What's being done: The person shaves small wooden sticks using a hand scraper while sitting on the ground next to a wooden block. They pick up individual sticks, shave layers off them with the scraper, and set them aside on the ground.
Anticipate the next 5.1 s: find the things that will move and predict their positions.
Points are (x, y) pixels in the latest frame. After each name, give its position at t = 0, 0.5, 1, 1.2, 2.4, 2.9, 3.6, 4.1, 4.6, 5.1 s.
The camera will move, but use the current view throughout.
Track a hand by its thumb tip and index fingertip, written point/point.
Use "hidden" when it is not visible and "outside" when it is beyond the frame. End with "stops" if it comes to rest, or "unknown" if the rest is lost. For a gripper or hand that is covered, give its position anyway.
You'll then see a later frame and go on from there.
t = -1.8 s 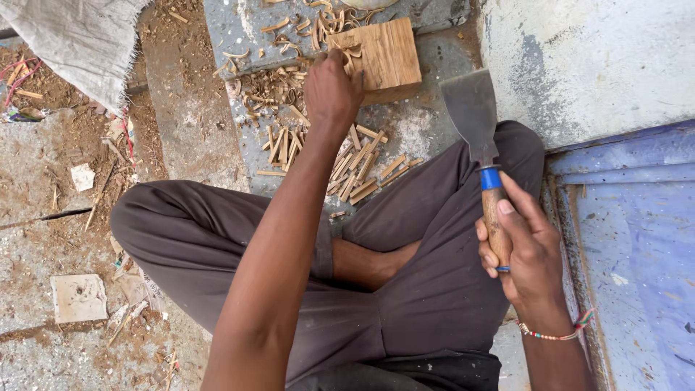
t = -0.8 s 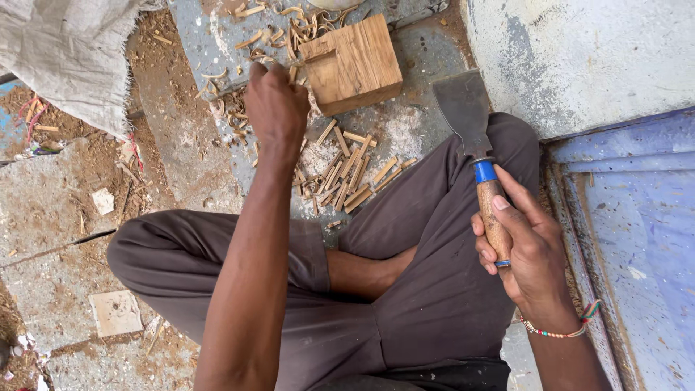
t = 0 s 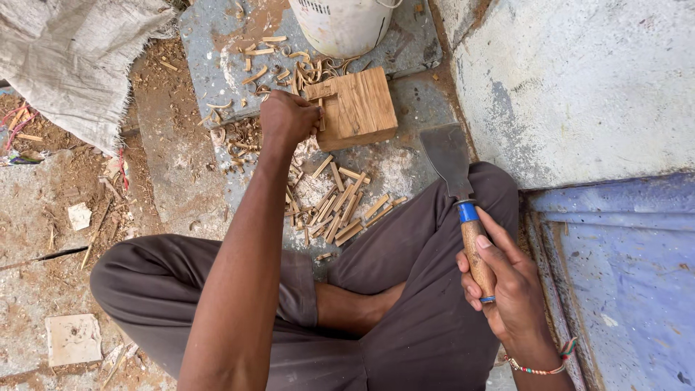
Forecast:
hand scraper with wooden handle and blue collar: (465, 204) (462, 205) (362, 216) (371, 218) (386, 225) (366, 218) (356, 208) (359, 206) (357, 213) (353, 179)
left hand: (315, 109)/(311, 114) (322, 113)/(318, 117) (330, 113)/(319, 119) (337, 111)/(317, 117) (317, 110)/(312, 112) (329, 112)/(322, 116) (331, 115)/(325, 118) (330, 115)/(324, 115) (340, 208)/(348, 188) (331, 192)/(349, 162)
right hand: (482, 240)/(474, 209) (465, 247)/(470, 211) (371, 254)/(375, 219) (378, 253)/(383, 221) (391, 258)/(397, 225) (378, 248)/(377, 218) (369, 232)/(367, 208) (374, 229)/(371, 207) (372, 236)/(369, 217) (365, 204)/(362, 188)

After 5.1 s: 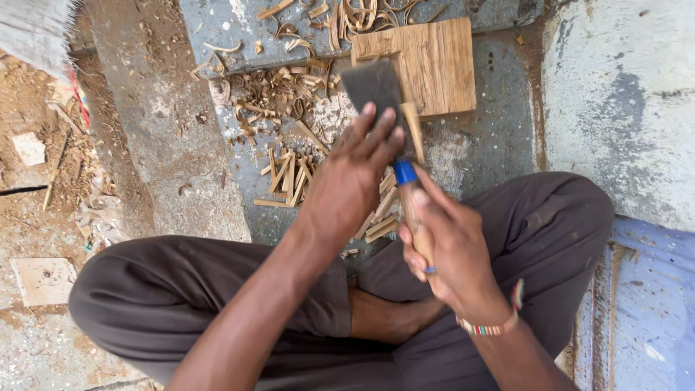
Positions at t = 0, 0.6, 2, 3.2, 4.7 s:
hand scraper with wooden handle and blue collar: (401, 164) (540, 222) (561, 218) (558, 226) (559, 226)
left hand: (367, 173)/(396, 138) (353, 147)/(351, 129) (281, 178)/(283, 172) (357, 182)/(364, 166) (389, 196)/(392, 189)
right hand: (419, 203)/(407, 173) (546, 270)/(544, 224) (589, 261)/(569, 220) (587, 267)/(567, 226) (591, 268)/(568, 228)

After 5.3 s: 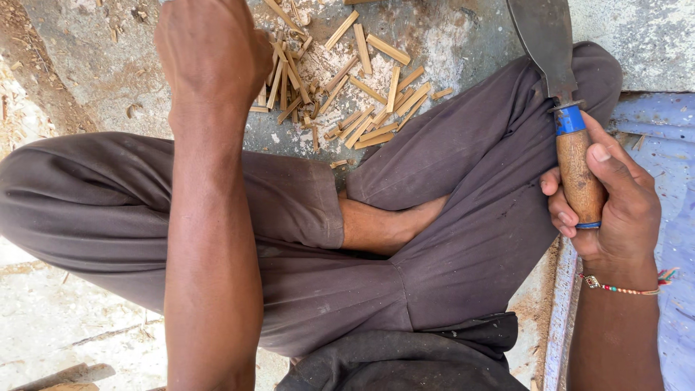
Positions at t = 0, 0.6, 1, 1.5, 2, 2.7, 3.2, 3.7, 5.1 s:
small dark wooden stick: hidden hidden hidden (334, 53) (318, 34) stops
left hand: (234, 26)/(229, 16) (320, 54)/(309, 47) (323, 63)/(324, 60) (318, 63)/(321, 56) (336, 68)/(347, 64) (361, 84)/(376, 79) (363, 106)/(354, 94) (381, 83)/(387, 64) (401, 98)/(413, 57)

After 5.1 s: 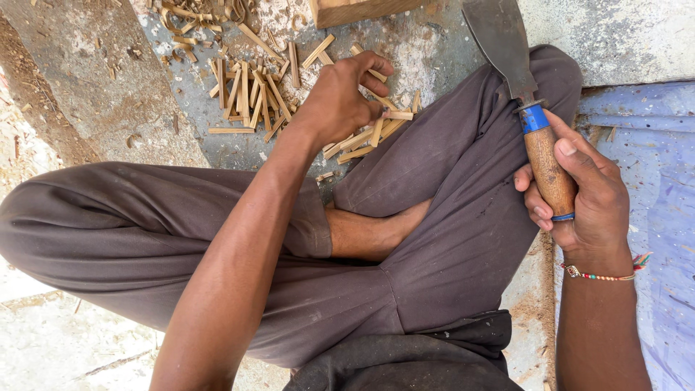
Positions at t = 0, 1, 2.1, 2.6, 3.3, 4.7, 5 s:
hand scraper with wooden handle and blue collar: (530, 108) (528, 108) (528, 105) (526, 105) (416, 111) (524, 90) (524, 90)
small pale wooden stick: hidden (376, 50) hidden outside outside (267, 16) (267, 16)
left hand: (380, 111)/(387, 73) (375, 45)/(387, 15) outside outside outside (342, 144)/(335, 119) (332, 137)/(342, 112)
right hand: (566, 140)/(537, 113) (564, 143)/(536, 115) (569, 139)/(536, 112) (562, 140)/(535, 110) (435, 159)/(430, 118) (533, 135)/(532, 97) (533, 135)/(532, 97)

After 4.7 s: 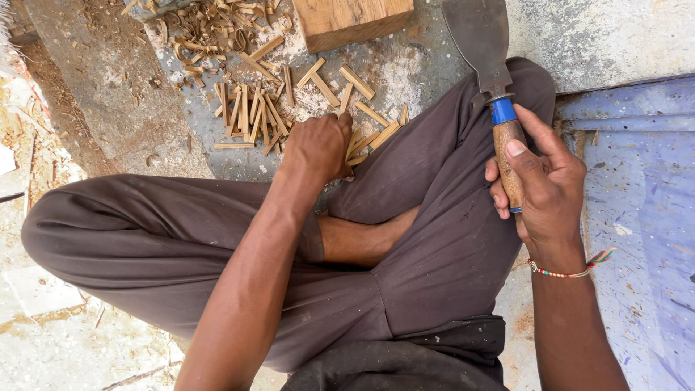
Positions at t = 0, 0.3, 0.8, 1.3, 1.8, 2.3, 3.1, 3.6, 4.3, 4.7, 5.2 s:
hand scraper with wooden handle and blue collar: (501, 101) (501, 101) (501, 101) (501, 101) (500, 99) (500, 100) (494, 101) (362, 134) (352, 124) (344, 75) (484, 99)
small pale wooden stick: hidden hidden hidden hidden (379, 104) (351, 75) outside outside outside outside outside
left hand: (340, 159)/(333, 136) (330, 153)/(340, 130) (331, 127)/(337, 125) (356, 139)/(361, 134) (377, 121)/(379, 103) (342, 79)/(353, 63) outside (324, 108)/(314, 58) (331, 133)/(348, 94) (319, 79)/(339, 41) (326, 13)/(302, 2)
right hand: (511, 143)/(511, 108) (511, 143)/(511, 108) (511, 142)/(512, 108) (510, 142)/(511, 108) (510, 142)/(509, 109) (510, 142)/(510, 108) (502, 142)/(503, 109) (382, 177)/(376, 142) (373, 154)/(364, 135) (360, 100)/(352, 84) (496, 142)/(491, 111)

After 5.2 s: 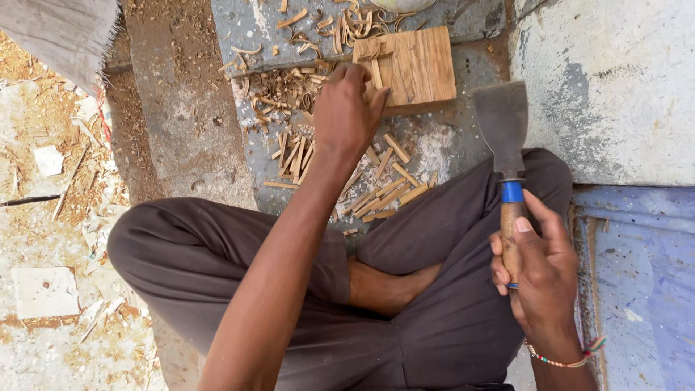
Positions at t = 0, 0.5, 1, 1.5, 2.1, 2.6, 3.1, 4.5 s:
hand scraper with wooden handle and blue collar: (510, 182) (505, 175) (454, 186) (402, 174) (404, 175) (413, 187) (410, 184) (409, 198)
small pale wooden stick: (377, 74) (362, 74) (376, 72) (384, 73) stops
left hand: (381, 95)/(364, 84) (356, 81)/(351, 76) (361, 57)/(359, 67) (384, 178)/(397, 143) (386, 171)/(396, 145) (396, 185)/(406, 157) (389, 181)/(402, 153) (393, 197)/(403, 165)
right hand: (520, 220)/(516, 193) (512, 212)/(509, 184) (467, 223)/(461, 195) (418, 206)/(411, 181) (421, 204)/(413, 181) (427, 221)/(421, 192) (427, 215)/(418, 190) (430, 226)/(416, 208)

